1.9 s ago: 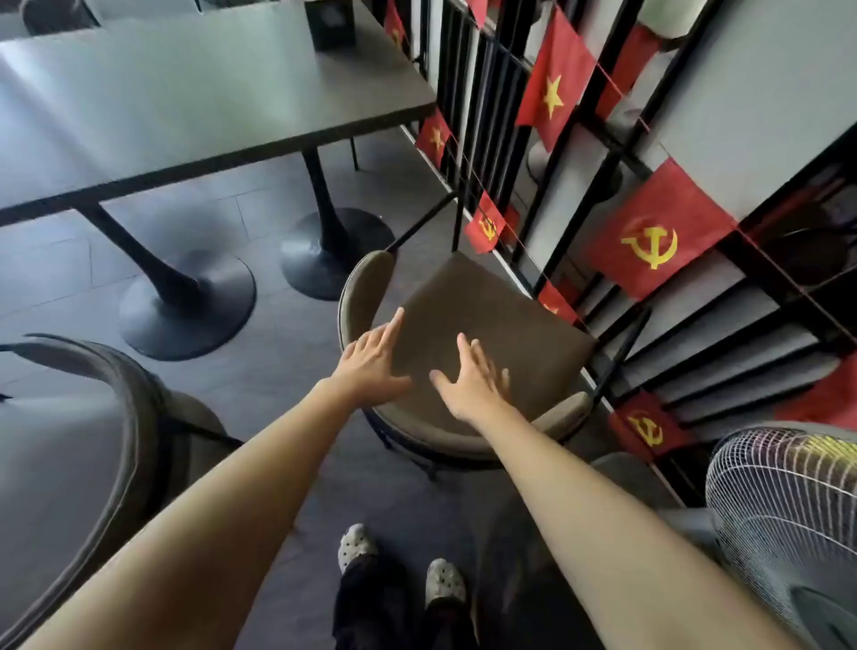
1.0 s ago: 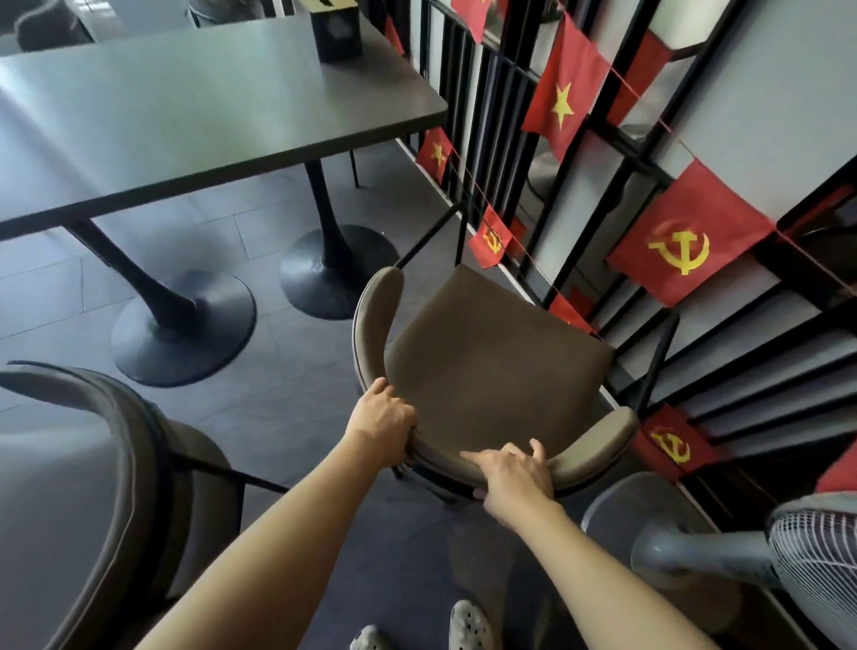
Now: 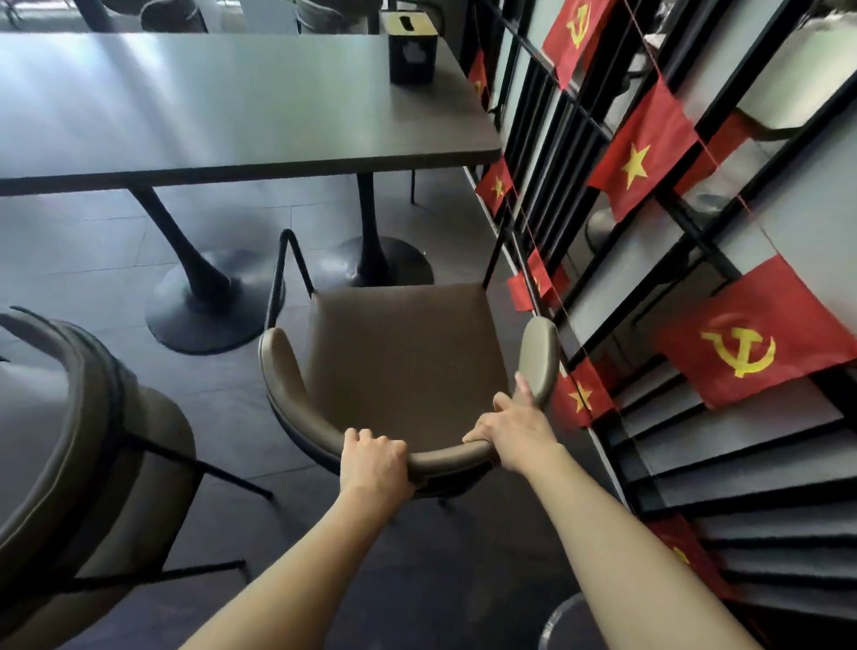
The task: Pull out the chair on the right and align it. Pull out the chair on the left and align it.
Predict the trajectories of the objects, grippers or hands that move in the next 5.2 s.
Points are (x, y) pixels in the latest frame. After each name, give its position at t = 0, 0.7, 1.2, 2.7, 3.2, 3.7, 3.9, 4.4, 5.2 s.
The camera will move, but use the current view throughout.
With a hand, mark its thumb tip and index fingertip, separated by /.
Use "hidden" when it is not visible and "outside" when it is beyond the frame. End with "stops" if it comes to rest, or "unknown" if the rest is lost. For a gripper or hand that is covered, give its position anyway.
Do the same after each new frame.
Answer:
beige padded armchair with black frame: (406, 375) (415, 367) (416, 364) (439, 366) stops
beige padded armchair with black frame: (67, 462) (67, 462) (67, 462) (67, 462) (46, 477) (71, 478) (80, 478) (110, 444) (155, 422)
left hand: (411, 472)/(395, 458) (401, 453)/(404, 434) (402, 449)/(406, 432) (165, 448)/(148, 402) outside outside outside outside outside
right hand: (498, 435)/(458, 429) (531, 409)/(481, 409) (533, 408)/(482, 408) (289, 397)/(270, 355) (11, 540)/outside (58, 495)/(63, 480) (31, 501)/(44, 487) outside outside

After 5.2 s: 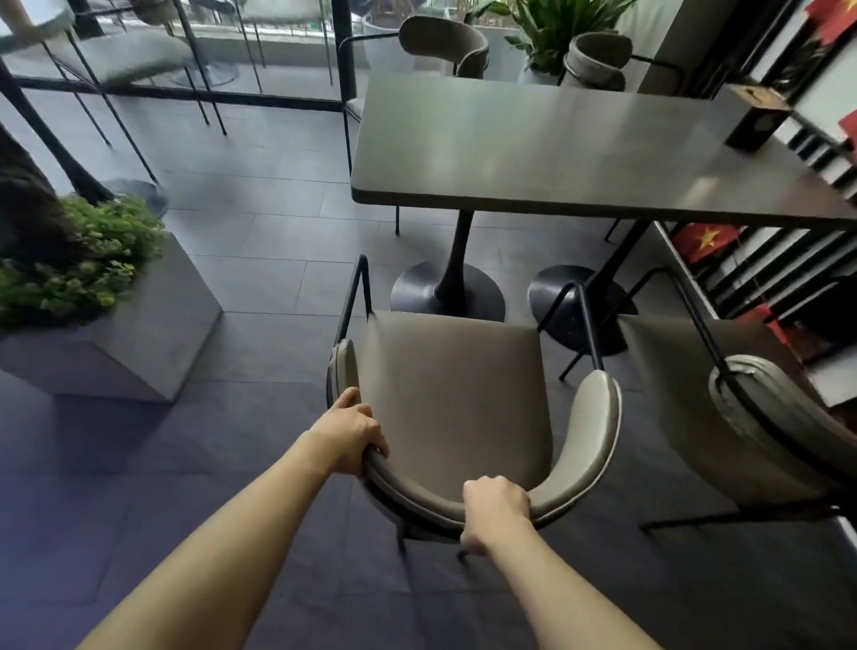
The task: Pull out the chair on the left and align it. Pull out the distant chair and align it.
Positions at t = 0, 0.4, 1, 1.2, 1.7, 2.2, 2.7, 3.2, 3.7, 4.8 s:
beige padded armchair with black frame: (462, 409) (459, 406) (460, 406) (460, 407) (489, 399) stops
left hand: (369, 468)/(386, 454) (405, 496)/(407, 489) (429, 503)/(428, 492) (432, 503)/(432, 487) (457, 477)/(456, 426) (291, 305)/(277, 257) (220, 135)/(203, 98) (221, 35)/(212, 18) (313, 11)/(316, 10) outside
right hand: (477, 532)/(473, 503) (514, 526)/(476, 506) (541, 516)/(497, 503) (545, 519)/(496, 500) (457, 479)/(439, 444) (299, 301)/(303, 255) (228, 127)/(251, 92) (271, 48)/(300, 28) (357, 33)/(379, 21) outside

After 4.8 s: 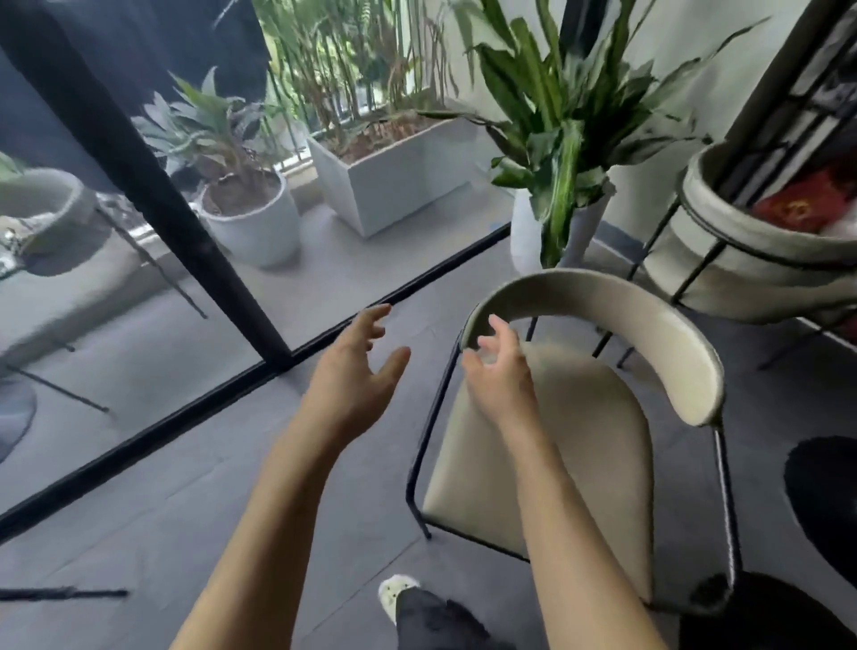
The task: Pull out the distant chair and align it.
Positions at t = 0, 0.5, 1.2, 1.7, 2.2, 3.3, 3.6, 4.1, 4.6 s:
beige padded armchair with black frame: (569, 436) (569, 436) (569, 436) (569, 436) (550, 404) (609, 406) (633, 412) (625, 428) (626, 434)
left hand: (406, 343)/(389, 300) (374, 191)/(383, 164) (531, 146)/(569, 120) (598, 225)/(638, 236) (591, 272)/(598, 299) (568, 286)/(594, 288) (573, 297)/(594, 298) (554, 312)/(572, 313) (564, 308)/(586, 316)
right hand: (471, 346)/(492, 315) (443, 228)/(475, 217) (559, 189)/(594, 198) (581, 235)/(598, 268) (549, 275)/(560, 293) (553, 298)/(565, 309) (560, 315)/(575, 325) (538, 341)/(555, 349) (546, 340)/(565, 350)

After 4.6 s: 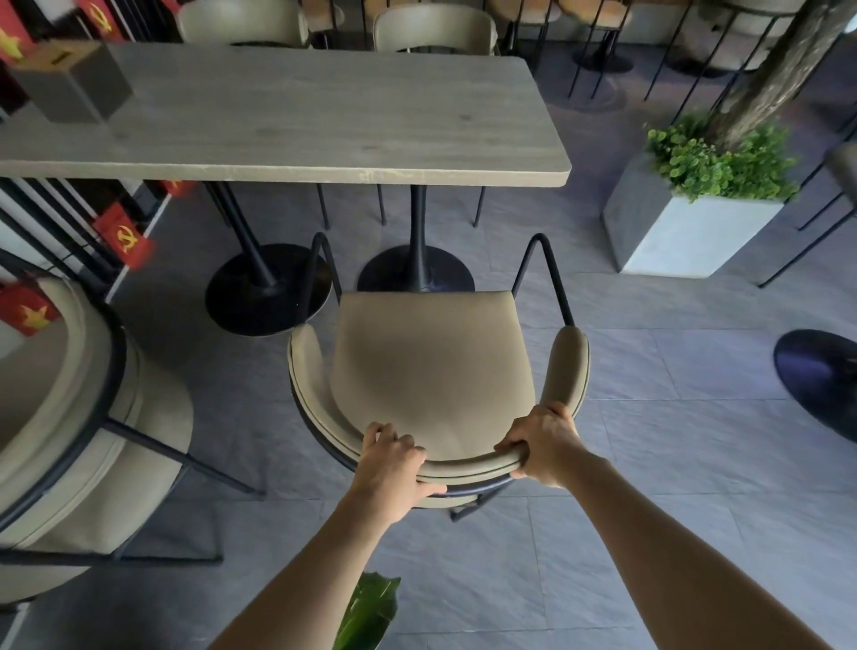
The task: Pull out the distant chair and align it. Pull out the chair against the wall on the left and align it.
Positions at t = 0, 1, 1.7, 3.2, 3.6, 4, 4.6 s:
beige padded armchair with black frame: (67, 429) (67, 429) outside outside (5, 396) outside outside
left hand: (450, 484)/(413, 462) (390, 435)/(381, 407) outside outside outside outside outside
right hand: (508, 461)/(490, 437) (415, 416)/(434, 390) (4, 463)/(9, 393) (49, 475)/(58, 462) (21, 491)/(47, 459) outside/(18, 463) outside/(28, 474)

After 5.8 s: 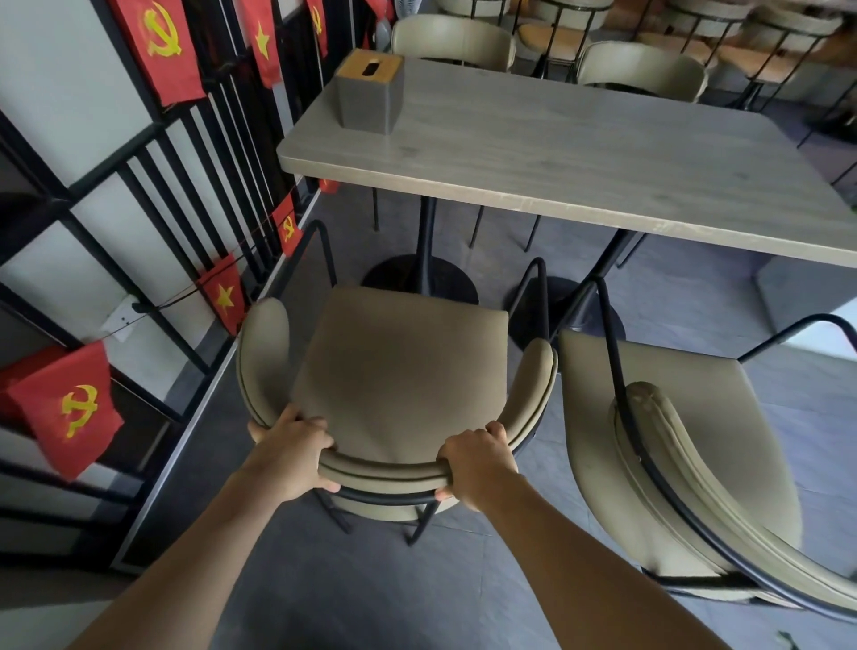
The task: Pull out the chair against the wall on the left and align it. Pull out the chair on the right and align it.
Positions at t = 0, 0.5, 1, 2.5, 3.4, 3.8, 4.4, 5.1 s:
beige padded armchair with black frame: (690, 462) (690, 462) (690, 462) (690, 462) (684, 447) (676, 432) (664, 428) (656, 427)
beige padded armchair with black frame: (399, 382) (414, 371) (414, 375) (315, 373) stops
left hand: (343, 485)/(334, 447) (364, 467)/(354, 427) (366, 463)/(348, 404) (752, 534)/(742, 447) (772, 560)/(735, 521) (758, 534)/(727, 499) (752, 528)/(720, 496) (758, 525)/(721, 496)
right hand: (434, 490)/(451, 465) (452, 472)/(466, 451) (453, 465)/(459, 411) (829, 551)/(822, 481) outside/(852, 548) outside/(830, 516) outside/(828, 509) outside/(829, 516)

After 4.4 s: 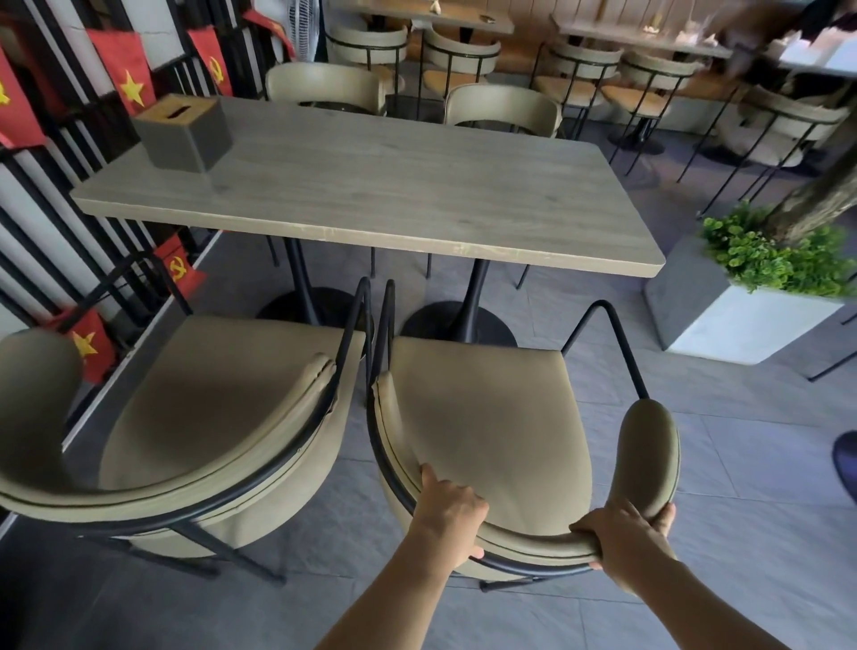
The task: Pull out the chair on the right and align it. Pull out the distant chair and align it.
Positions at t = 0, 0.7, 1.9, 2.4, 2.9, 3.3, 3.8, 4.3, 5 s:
beige padded armchair with black frame: (502, 445) (499, 444) (495, 441) (450, 428) stops
left hand: (476, 545)/(453, 514) (481, 541)/(455, 514) (484, 547)/(456, 513) (651, 465)/(614, 457) (837, 263)/(801, 245) (721, 157)/(688, 148) (635, 98)/(611, 95) (581, 72)/(565, 71) (527, 32)/(514, 32)
right hand: (594, 546)/(566, 516) (596, 537)/(568, 523) (595, 544)/(570, 521) (637, 482)/(617, 457) outside/(850, 256) (772, 159)/(758, 143) (671, 95)/(659, 87) (602, 51)/(589, 45) (543, 10)/(530, 4)

